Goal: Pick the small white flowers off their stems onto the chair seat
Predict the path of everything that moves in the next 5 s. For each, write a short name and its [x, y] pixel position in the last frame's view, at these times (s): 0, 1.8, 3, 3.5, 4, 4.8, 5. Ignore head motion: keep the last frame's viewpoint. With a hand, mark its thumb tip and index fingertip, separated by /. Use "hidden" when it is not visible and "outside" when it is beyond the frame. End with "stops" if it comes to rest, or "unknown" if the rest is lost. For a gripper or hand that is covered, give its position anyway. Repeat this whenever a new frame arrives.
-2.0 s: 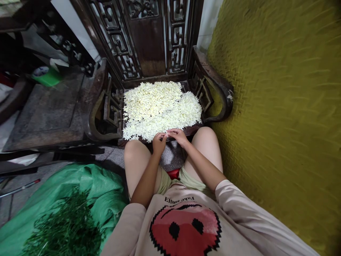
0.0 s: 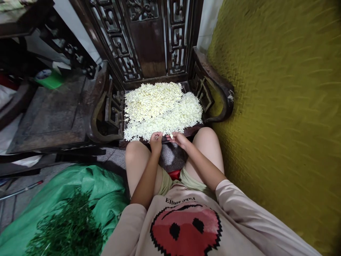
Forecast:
small white flower sprig: [172, 136] [168, 137] [167, 136] stops

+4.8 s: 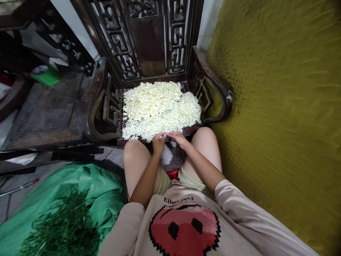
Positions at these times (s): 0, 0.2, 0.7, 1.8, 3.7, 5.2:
left hand: [165, 135]/[166, 134] [165, 135]/[166, 134] [165, 135]/[166, 134] [155, 133]/[156, 133] [160, 134]/[161, 135] [165, 132]/[165, 136]
right hand: [167, 134]/[166, 135] [167, 134]/[166, 135] [167, 134]/[166, 135] [174, 127]/[172, 129] unknown

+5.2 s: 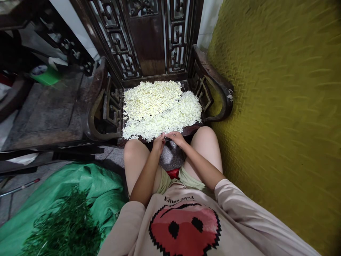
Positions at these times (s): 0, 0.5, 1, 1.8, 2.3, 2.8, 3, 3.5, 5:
right hand: [166, 135]/[166, 136] [167, 134]/[166, 136] [167, 134]/[166, 135] [170, 132]/[169, 133] [168, 136]/[168, 138] [171, 127]/[170, 129] [166, 134]/[167, 137] unknown

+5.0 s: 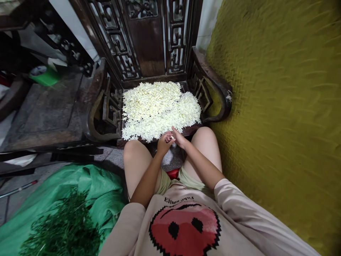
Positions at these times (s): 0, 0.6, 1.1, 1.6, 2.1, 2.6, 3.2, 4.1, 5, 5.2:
left hand: [175, 141]/[173, 136] [165, 136]/[165, 134] [166, 134]/[166, 133] [166, 133]/[166, 132] [166, 133]/[166, 132] [165, 133]/[166, 133] [165, 132]/[166, 133] [164, 135]/[166, 136] stops
right hand: [173, 126]/[166, 134] [168, 133]/[168, 133] [167, 134]/[167, 133] [168, 133]/[167, 133] [168, 133]/[167, 132] [167, 134]/[167, 134] [168, 134]/[167, 134] [167, 135]/[166, 137] stops

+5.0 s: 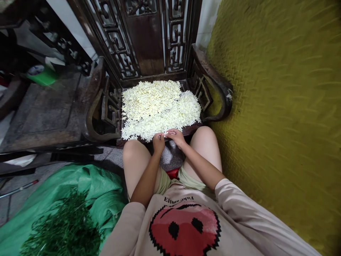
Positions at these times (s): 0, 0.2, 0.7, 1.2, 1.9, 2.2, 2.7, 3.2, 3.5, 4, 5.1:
right hand: [166, 135]/[168, 133] [166, 136]/[169, 133] [167, 134]/[167, 133] [167, 134]/[168, 133] [169, 133]/[169, 133] [177, 127]/[177, 128] [172, 128]/[172, 129] [166, 134]/[166, 133] stops

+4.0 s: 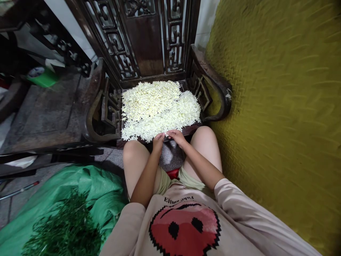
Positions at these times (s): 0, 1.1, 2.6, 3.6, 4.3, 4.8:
left hand: [165, 133]/[165, 135] [164, 134]/[164, 137] [166, 135]/[165, 134] [165, 134]/[164, 135] [161, 132]/[160, 133] [155, 131]/[155, 133]

